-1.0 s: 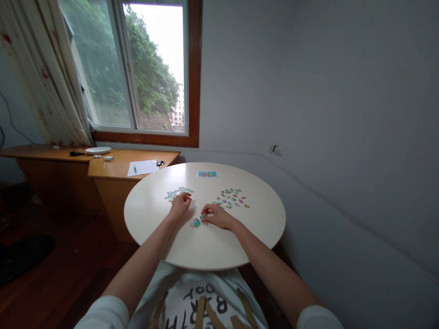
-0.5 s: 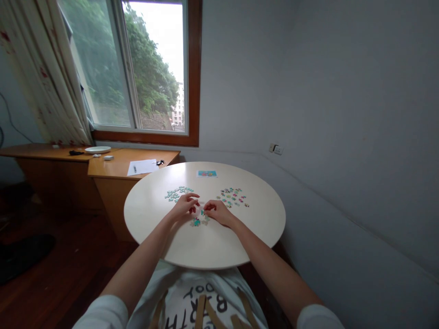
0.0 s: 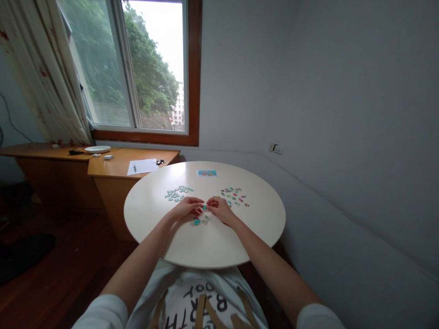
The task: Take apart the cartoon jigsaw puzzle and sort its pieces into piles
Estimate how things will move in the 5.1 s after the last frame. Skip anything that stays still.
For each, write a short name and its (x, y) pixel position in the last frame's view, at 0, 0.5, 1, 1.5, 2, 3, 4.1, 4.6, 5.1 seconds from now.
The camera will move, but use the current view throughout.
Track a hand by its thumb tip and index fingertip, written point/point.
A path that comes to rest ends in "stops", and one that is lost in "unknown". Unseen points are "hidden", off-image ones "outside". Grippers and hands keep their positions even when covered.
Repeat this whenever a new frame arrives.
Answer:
teal puzzle piece: (205, 207) (205, 207) (201, 199) (198, 196) (199, 197) (198, 211) (171, 199) (170, 201) hidden
left hand: (204, 205)/(204, 204) (202, 210)/(206, 209) (199, 203)/(199, 201) (199, 199)/(196, 194) (199, 198)/(197, 196) (198, 212)/(197, 211) (171, 199)/(172, 199) stops
right hand: (204, 207)/(207, 205) (207, 206)/(208, 204) (209, 205)/(208, 202) (209, 206)/(207, 202) (208, 206)/(207, 203) (209, 206)/(207, 203) (209, 206)/(207, 205) (200, 217)/(199, 215) (198, 226)/(197, 221)

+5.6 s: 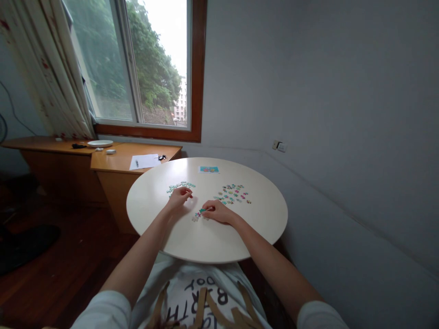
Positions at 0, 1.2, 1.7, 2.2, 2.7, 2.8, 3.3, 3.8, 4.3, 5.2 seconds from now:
turquoise green puzzle piece: (202, 211) (202, 199) (199, 193) stops
light blue puzzle piece: hidden (205, 208) (203, 206) (206, 198) (207, 199) (207, 199) (207, 201) (209, 198) (231, 192) (236, 200)
left hand: (192, 193)/(192, 194) (201, 199)/(199, 200) (198, 194)/(196, 195) stops
right hand: (201, 214)/(202, 214) (201, 211)/(206, 214) (202, 209)/(205, 213) (208, 199)/(205, 201) (208, 202)/(205, 199) (208, 201)/(205, 199) (209, 201)/(208, 200) (210, 198)/(209, 196) (232, 191)/(230, 191) (237, 200)/(235, 202)

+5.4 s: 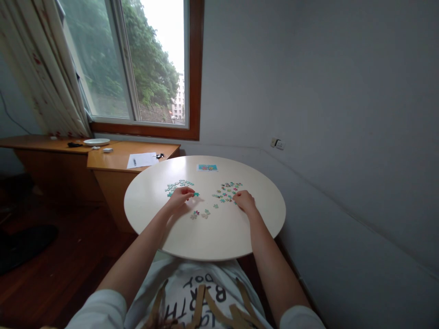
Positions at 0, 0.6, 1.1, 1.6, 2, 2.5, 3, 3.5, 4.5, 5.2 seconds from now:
turquoise green puzzle piece: (197, 195) (173, 185) (167, 194) (169, 195) (169, 195) hidden hidden hidden hidden hidden
green puzzle piece: (193, 217) (193, 217) (193, 217) (193, 217) (193, 217) (193, 217) (195, 212) (204, 200) stops
left hand: (195, 194)/(195, 194) (170, 186)/(171, 185) (163, 192)/(163, 190) (163, 193)/(162, 191) (164, 192)/(163, 190) (169, 187)/(170, 186) (173, 188)/(175, 187) (193, 195)/(192, 197) (199, 203)/(200, 204) (199, 202)/(200, 203)
right hand: (235, 198)/(234, 200) (234, 196)/(232, 198) (230, 195)/(226, 196) (220, 198)/(215, 198) (214, 202)/(209, 202) (196, 215)/(194, 211) (196, 210)/(195, 214) (206, 199)/(205, 204) stops

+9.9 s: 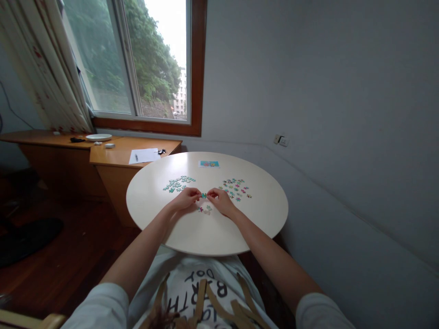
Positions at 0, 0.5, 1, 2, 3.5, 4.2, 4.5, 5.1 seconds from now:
green puzzle piece: (204, 196) (204, 196) (204, 195) (203, 195) (174, 194) hidden hidden hidden
left hand: (203, 196)/(201, 199) (202, 197)/(201, 199) (202, 196)/(201, 199) (201, 196)/(200, 199) (174, 193)/(173, 195) (173, 192)/(172, 195) (173, 190)/(172, 194) (178, 188)/(177, 193)
right hand: (207, 197)/(207, 197) (207, 197)/(206, 197) (207, 196)/(207, 197) (208, 197)/(206, 197) (207, 201)/(204, 201) (199, 210)/(201, 208) stops

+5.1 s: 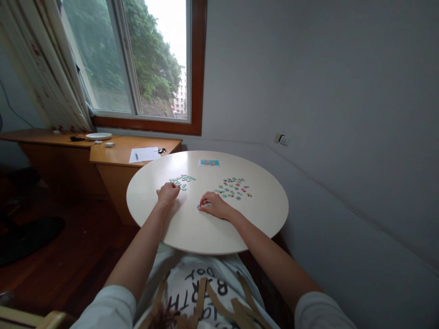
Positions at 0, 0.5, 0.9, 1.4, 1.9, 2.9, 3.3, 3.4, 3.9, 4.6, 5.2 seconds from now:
pink and dark blue puzzle piece: (200, 207) (200, 205) (204, 199) (206, 196) (204, 196) (206, 192) (230, 184) (234, 183) (249, 187) (248, 193) (249, 195)
left hand: (178, 187)/(177, 192) (188, 189)/(186, 193) (199, 198)/(200, 201) (203, 200)/(202, 203) (203, 196)/(201, 199) (202, 195)/(200, 198) (202, 195)/(200, 198) (201, 195)/(200, 198) (201, 196)/(199, 199) (202, 200)/(200, 202) (208, 213)/(206, 207)
right hand: (199, 209)/(200, 207) (200, 208)/(202, 207) (202, 198)/(207, 197) (205, 195)/(210, 194) (204, 196)/(205, 195) (208, 192)/(209, 193) (229, 180)/(230, 181) (234, 178)/(235, 180) (251, 185)/(249, 184) (252, 190)/(251, 188) (218, 194)/(216, 194)

